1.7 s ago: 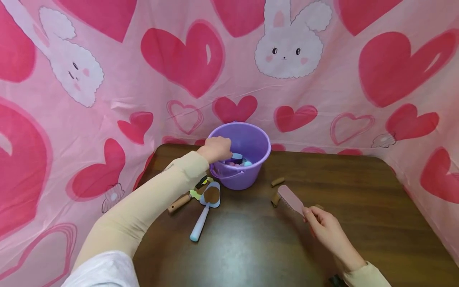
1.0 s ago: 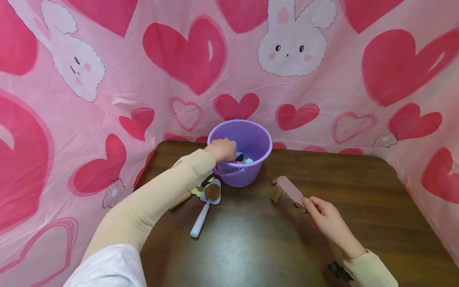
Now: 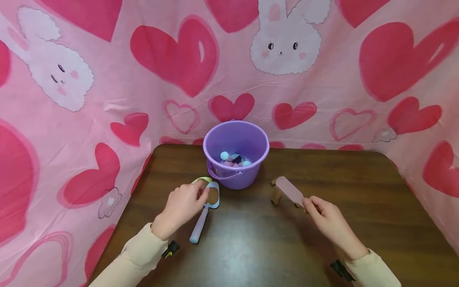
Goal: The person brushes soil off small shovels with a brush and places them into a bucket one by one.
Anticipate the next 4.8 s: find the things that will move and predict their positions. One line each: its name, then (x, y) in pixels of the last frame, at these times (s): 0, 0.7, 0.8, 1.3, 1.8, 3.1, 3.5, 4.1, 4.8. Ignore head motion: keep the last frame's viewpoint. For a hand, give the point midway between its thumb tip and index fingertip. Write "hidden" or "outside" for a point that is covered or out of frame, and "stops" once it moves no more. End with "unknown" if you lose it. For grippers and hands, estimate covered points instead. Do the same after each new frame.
pink brush: (290, 191) (287, 197) (287, 197) (287, 204) (282, 203) (266, 203) stops
light blue shovel with pale handle: (207, 207) (207, 206) (207, 207) (207, 207) (220, 213) (254, 204) stops
left hand: (204, 194) (203, 222) (202, 223) (197, 223) (208, 226) (245, 213) stops
right hand: (305, 207) (302, 213) (302, 214) (302, 220) (296, 219) (281, 219) (283, 216) stops

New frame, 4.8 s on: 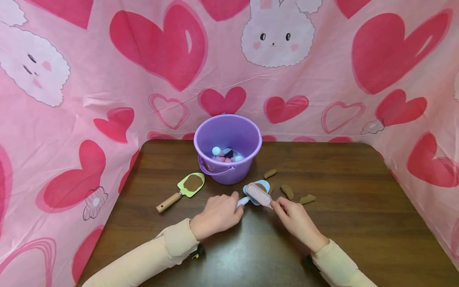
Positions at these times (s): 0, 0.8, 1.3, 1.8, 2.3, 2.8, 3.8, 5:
pink brush: (260, 195) (260, 196) (263, 190) (264, 190) (266, 189) (262, 190) (262, 192) (276, 183)
right hand: (276, 210) (275, 210) (277, 207) (279, 206) (282, 205) (279, 207) (278, 208) (291, 199)

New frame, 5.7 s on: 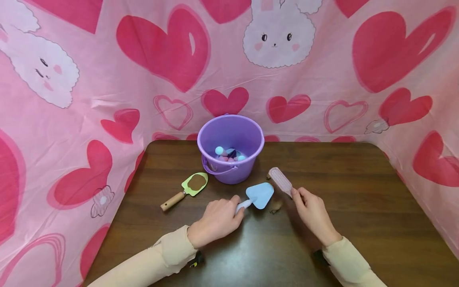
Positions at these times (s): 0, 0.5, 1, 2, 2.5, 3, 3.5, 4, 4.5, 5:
pink brush: (281, 181) (270, 189) (285, 179) (267, 186) (261, 190) (261, 195) (280, 183) (291, 184) (288, 188) (289, 191)
light blue shovel with pale handle: (250, 202) (251, 199) (250, 199) (247, 199) (249, 200) (246, 199) (252, 202) (234, 179) (229, 143) (239, 149)
left hand: (239, 211) (242, 208) (244, 211) (239, 212) (239, 213) (240, 211) (239, 215) (219, 192) (217, 146) (231, 147)
right hand: (295, 199) (285, 205) (300, 196) (281, 202) (277, 205) (280, 209) (294, 201) (305, 205) (302, 207) (303, 210)

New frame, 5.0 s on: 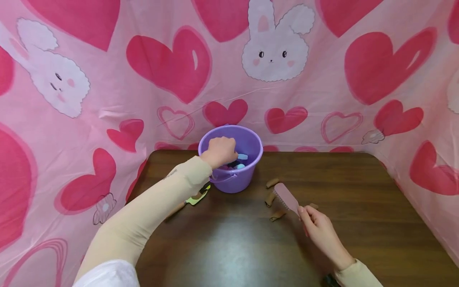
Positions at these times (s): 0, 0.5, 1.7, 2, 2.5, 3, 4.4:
pink brush: (287, 198) (287, 198) (277, 201) (278, 202) (278, 203) (276, 203) (261, 204)
green shovel with wooden handle: (189, 202) (189, 202) (189, 198) (187, 199) (186, 200) (188, 203) (251, 202)
left hand: (231, 155) (234, 154) (183, 193) (180, 204) (179, 207) (180, 212) (242, 214)
right hand: (301, 216) (301, 217) (292, 218) (292, 219) (292, 219) (290, 219) (275, 220)

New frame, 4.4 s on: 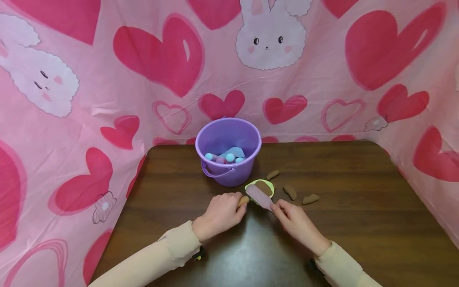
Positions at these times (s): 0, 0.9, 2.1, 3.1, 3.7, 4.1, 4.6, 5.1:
pink brush: (260, 198) (272, 188) (275, 186) (281, 184) (271, 188) (266, 191) (266, 191) (282, 180)
right hand: (275, 213) (285, 203) (289, 203) (293, 199) (282, 205) (280, 207) (282, 206) (296, 197)

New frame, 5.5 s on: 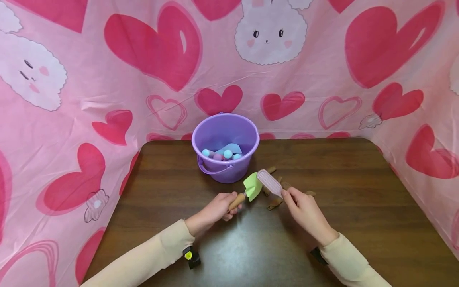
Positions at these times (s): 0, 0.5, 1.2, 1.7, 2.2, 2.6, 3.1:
pink brush: (270, 183) (265, 182) (275, 179) (267, 184) (265, 185) (281, 178) (294, 178)
green shovel with wooden handle: (245, 194) (245, 195) (246, 195) (247, 194) (250, 196) (249, 198) (228, 170)
left hand: (239, 203) (238, 204) (240, 203) (240, 203) (242, 205) (242, 210) (221, 185)
right hand: (286, 200) (279, 198) (286, 195) (282, 202) (283, 202) (295, 195) (307, 196)

